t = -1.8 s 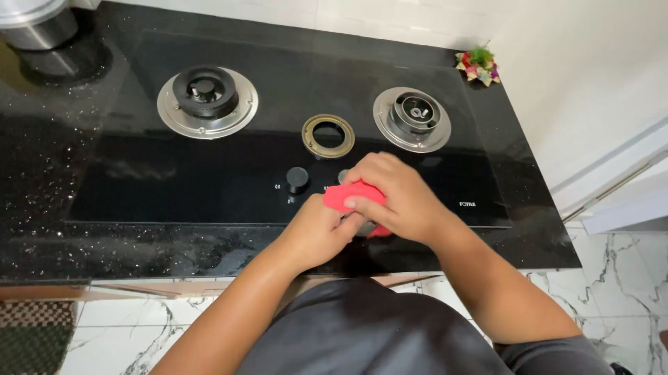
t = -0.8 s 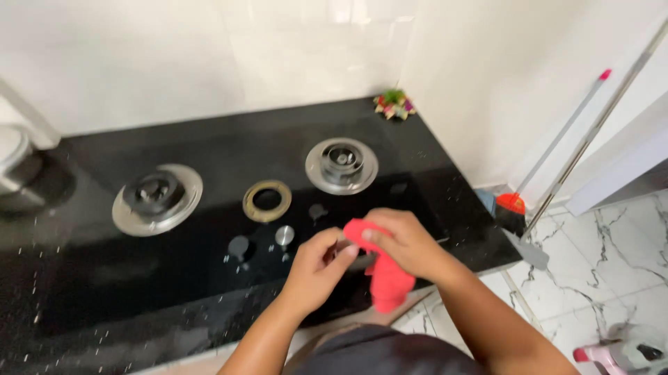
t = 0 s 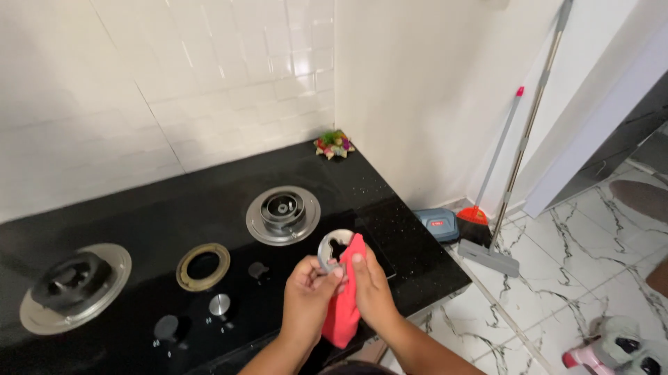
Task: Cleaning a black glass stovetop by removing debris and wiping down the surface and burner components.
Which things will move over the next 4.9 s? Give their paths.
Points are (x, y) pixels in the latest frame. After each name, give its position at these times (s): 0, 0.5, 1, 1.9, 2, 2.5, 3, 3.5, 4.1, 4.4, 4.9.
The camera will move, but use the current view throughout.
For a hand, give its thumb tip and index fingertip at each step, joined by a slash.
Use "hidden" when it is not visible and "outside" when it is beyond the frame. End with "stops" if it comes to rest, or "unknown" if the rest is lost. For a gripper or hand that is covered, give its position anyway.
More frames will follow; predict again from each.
red cleaning cloth: (345, 297) (335, 269) (299, 218) (305, 213) (305, 228) (296, 238) (305, 202) (224, 199) (215, 201) (264, 191) (294, 213)
small silver disc with keyhole cutout: (337, 251) (323, 261) (320, 272) (313, 265) (312, 266) (308, 269) (318, 268) (314, 268) stops
left hand: (340, 271)/(337, 266) (317, 270)/(317, 265) (314, 279)/(312, 276) (309, 275)/(308, 270) (308, 275)/(306, 271) (302, 278)/(300, 272) (313, 278)/(310, 273) (312, 276)/(308, 273) stops
right hand: (360, 255)/(346, 243) (377, 242)/(375, 236) (328, 198)/(331, 185) (329, 218)/(323, 205) (332, 233)/(328, 218) (326, 252)/(319, 232) (322, 195)/(311, 185) (273, 213)/(262, 216) (275, 223)/(274, 228) (298, 196)/(290, 194) (333, 228)/(323, 220)

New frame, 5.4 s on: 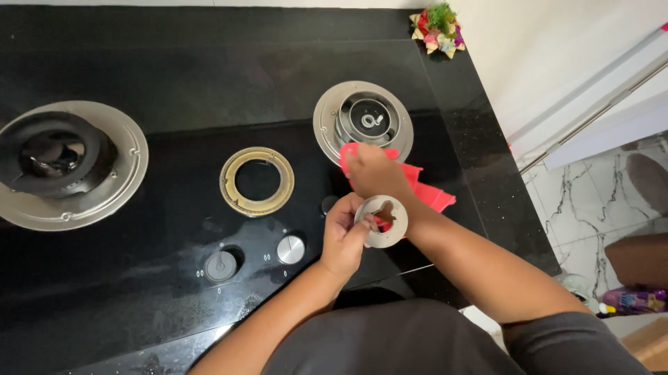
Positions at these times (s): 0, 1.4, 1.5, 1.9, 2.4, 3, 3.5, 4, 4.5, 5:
red cleaning cloth: (412, 185) (440, 192) (436, 193) (443, 177) stops
small silver disc with keyhole cutout: (381, 221) (385, 203) (387, 204) (390, 214) (393, 225) (363, 130) (360, 128) (357, 126) hidden hidden
small black burner cap: (329, 204) (329, 204) (329, 204) (329, 204) (329, 204) (329, 204) (329, 204) (327, 206) (370, 124) (365, 125)
left hand: (367, 225)/(367, 221) (372, 209)/(374, 203) (375, 209)/(377, 202) (368, 200)/(376, 204) (374, 200)/(383, 213) (387, 247)/(391, 231) (395, 251)/(398, 239) (403, 267)/(403, 264) stops
right hand: (358, 175)/(355, 165) (430, 183)/(423, 164) (426, 183)/(417, 164) (413, 219)/(390, 207) (412, 232)/(390, 220) (381, 136)/(361, 125) (356, 133)/(336, 131) (334, 219)/(317, 200) (377, 137)/(365, 116) (377, 138)/(362, 122)

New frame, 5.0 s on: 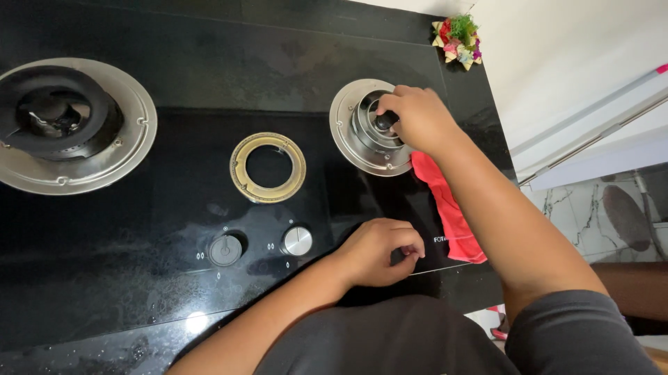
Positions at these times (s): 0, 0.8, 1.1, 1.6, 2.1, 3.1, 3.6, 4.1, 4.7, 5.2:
red cleaning cloth: (447, 208) (447, 208) (447, 208) (447, 208) (447, 208) (447, 208) (447, 208) (447, 208) (447, 208) (569, 174)
black burner ring with brass underside: (267, 167) (255, 166) (267, 173) (416, 191) (420, 220) (380, 101) (378, 106) (382, 102) (371, 112) (371, 112)
left hand: (413, 261)/(415, 255) (405, 254)/(413, 244) (402, 251)/(408, 243) (374, 191)/(410, 194) (397, 212)/(404, 201) (385, 175)/(406, 177) (400, 201)/(408, 185) (381, 123)/(377, 66) (364, 141)/(357, 84) (322, 240)/(331, 211)
right hand: (396, 133)/(384, 114) (268, 209)/(221, 141) (282, 210)/(227, 144) (397, 228)/(438, 145) (446, 193)/(433, 171) (412, 85)/(406, 74) (407, 95)/(411, 82) (407, 96)/(412, 81) (433, 135)/(438, 99) (481, 142)/(477, 130)

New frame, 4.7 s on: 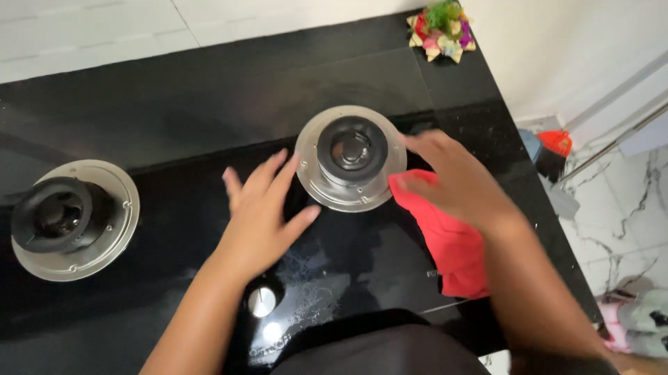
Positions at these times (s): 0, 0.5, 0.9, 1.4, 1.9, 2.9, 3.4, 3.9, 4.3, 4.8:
red cleaning cloth: (449, 237) (442, 211) (421, 206) (400, 128) (413, 200) (405, 221) (363, 231) (296, 171) (317, 128) (383, 98)
left hand: (314, 213)/(294, 156) (278, 331)/(276, 306) (350, 288)/(337, 245) (357, 280)/(334, 234) (348, 280)/(324, 237) (344, 282)/(316, 234) (344, 288)/(315, 236) (320, 286)/(286, 246) (318, 288)/(287, 248) (320, 282)/(292, 242)
right hand: (400, 182)/(401, 138) (464, 175)/(457, 162) (385, 203)/(387, 172) (374, 129)/(361, 110) (377, 204)/(381, 172) (378, 235)/(362, 211) (339, 243)/(324, 214) (269, 169)/(275, 136) (298, 107)/(327, 82) (359, 88)/(383, 61)

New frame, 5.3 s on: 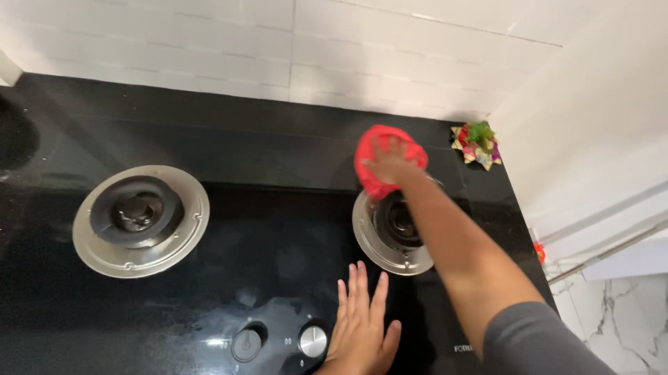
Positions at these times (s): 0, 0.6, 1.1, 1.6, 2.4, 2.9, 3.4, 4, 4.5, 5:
red cleaning cloth: (388, 160) (340, 268) (513, 318) outside (364, 346) (389, 348) outside outside outside (273, 335)
left hand: (397, 325)/(380, 273) (400, 347)/(405, 309) outside outside outside outside outside outside outside outside
right hand: (361, 163)/(374, 137) (327, 304)/(304, 281) (480, 317)/(487, 281) outside (336, 316)/(327, 304) (379, 307)/(372, 300) (310, 330)/(314, 314) outside/(340, 345) (330, 370)/(341, 343) (242, 323)/(259, 280)

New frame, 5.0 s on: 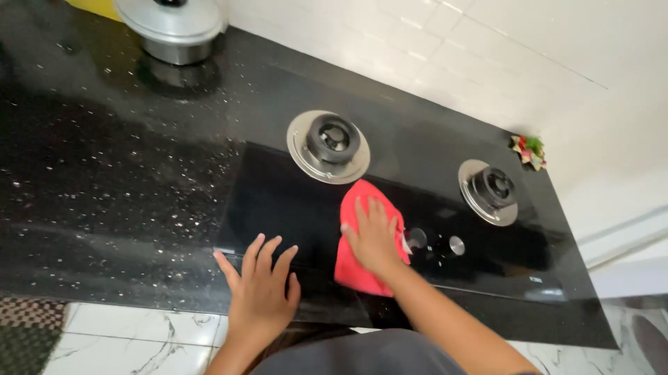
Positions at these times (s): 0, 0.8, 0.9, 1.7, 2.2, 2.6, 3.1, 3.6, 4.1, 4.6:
red cleaning cloth: (367, 237) (409, 141) (405, 137) (256, 107) (243, 220) (353, 245) (277, 173) (260, 104) (300, 178) (366, 203)
left hand: (293, 275)/(290, 248) (203, 298)/(248, 270) unknown
right hand: (345, 225)/(360, 198) (395, 122)/(411, 110) (388, 120)/(402, 104) (233, 122)/(227, 84) (230, 261)/(202, 221) (335, 259)/(331, 218) (255, 178)/(255, 139) (230, 93)/(254, 64) (287, 192)/(272, 159) (347, 189)/(350, 161)

